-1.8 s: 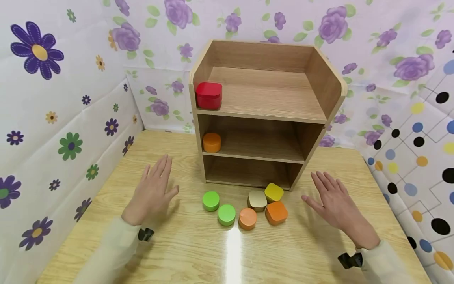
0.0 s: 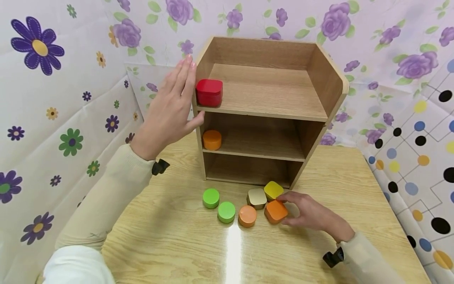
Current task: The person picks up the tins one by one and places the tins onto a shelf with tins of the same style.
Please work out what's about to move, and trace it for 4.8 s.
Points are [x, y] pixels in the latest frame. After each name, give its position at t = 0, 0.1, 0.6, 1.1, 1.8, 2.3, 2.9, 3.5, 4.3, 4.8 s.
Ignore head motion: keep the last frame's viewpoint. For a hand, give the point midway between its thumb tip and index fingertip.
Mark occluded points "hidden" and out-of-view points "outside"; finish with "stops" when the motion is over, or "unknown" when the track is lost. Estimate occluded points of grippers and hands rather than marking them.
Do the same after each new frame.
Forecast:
orange square tin: [276, 211] [276, 211] [275, 216] [276, 218] [272, 201] [260, 174] [254, 127] [243, 96] [238, 96] [238, 96]
right hand: [275, 208] [274, 209] [273, 213] [272, 215] [270, 199] [259, 174] [254, 128] [245, 97] [239, 96] [239, 96]

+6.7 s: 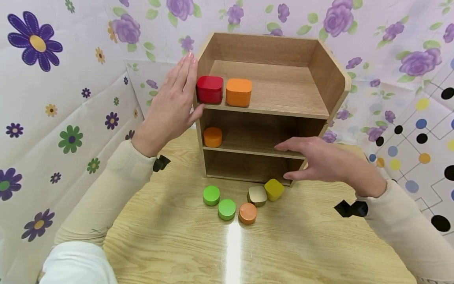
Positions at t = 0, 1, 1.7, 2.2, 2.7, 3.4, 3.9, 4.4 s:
yellow square tin: [274, 189] [274, 189] [274, 190] [275, 192] [278, 196] [281, 198] [282, 191] [282, 178]
right hand: [276, 163] [271, 185] [270, 188] [270, 192] [275, 196] [278, 196] [279, 189] [278, 175]

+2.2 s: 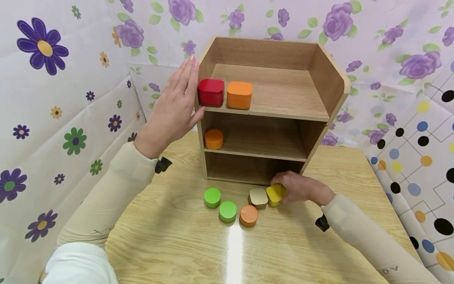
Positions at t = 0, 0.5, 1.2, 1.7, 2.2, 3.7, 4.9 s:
yellow square tin: [276, 194] [278, 198] [281, 199] [282, 193] [282, 179] [274, 94] [270, 97]
right hand: [271, 194] [276, 198] [278, 198] [279, 191] [279, 177] [272, 95] [268, 98]

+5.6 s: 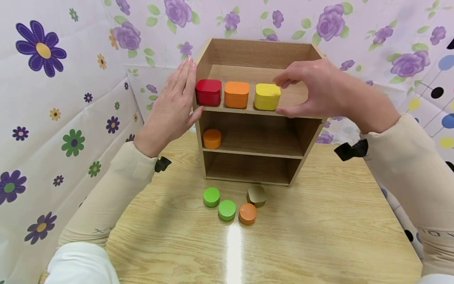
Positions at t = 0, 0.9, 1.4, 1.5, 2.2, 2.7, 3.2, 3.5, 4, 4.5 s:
gold square tin: [256, 196] [256, 196] [256, 196] [256, 196] [257, 196] [258, 196] [260, 198] [263, 198] [273, 194] [285, 181]
right hand: [273, 100] [260, 160] [253, 186] [253, 188] [252, 194] [253, 194] [257, 197] [260, 197] [268, 193] [279, 179]

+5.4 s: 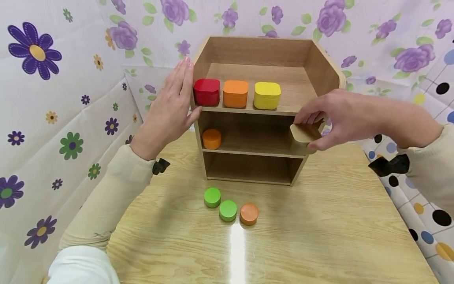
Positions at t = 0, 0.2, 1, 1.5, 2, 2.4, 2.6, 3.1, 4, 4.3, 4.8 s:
gold square tin: [305, 138] [309, 126] [305, 100] [303, 97] stops
right hand: [298, 138] [302, 125] [299, 98] [298, 95] [296, 95] [298, 89] [298, 84] [287, 113] [259, 184] [253, 198] [249, 208]

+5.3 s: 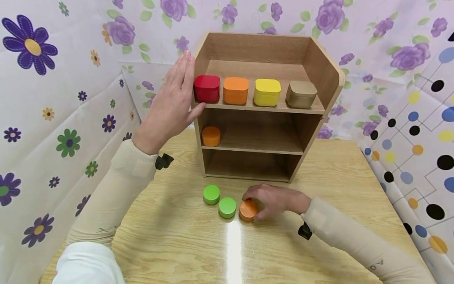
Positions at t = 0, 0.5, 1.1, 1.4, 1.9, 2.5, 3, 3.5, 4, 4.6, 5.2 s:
orange round tin: [248, 211] [250, 212] [254, 190] [255, 170] [249, 152] [239, 138] [235, 136] stops
right hand: [246, 208] [248, 209] [251, 188] [252, 170] [246, 152] [236, 138] [232, 135] [232, 135] [240, 140] [240, 167] [232, 196]

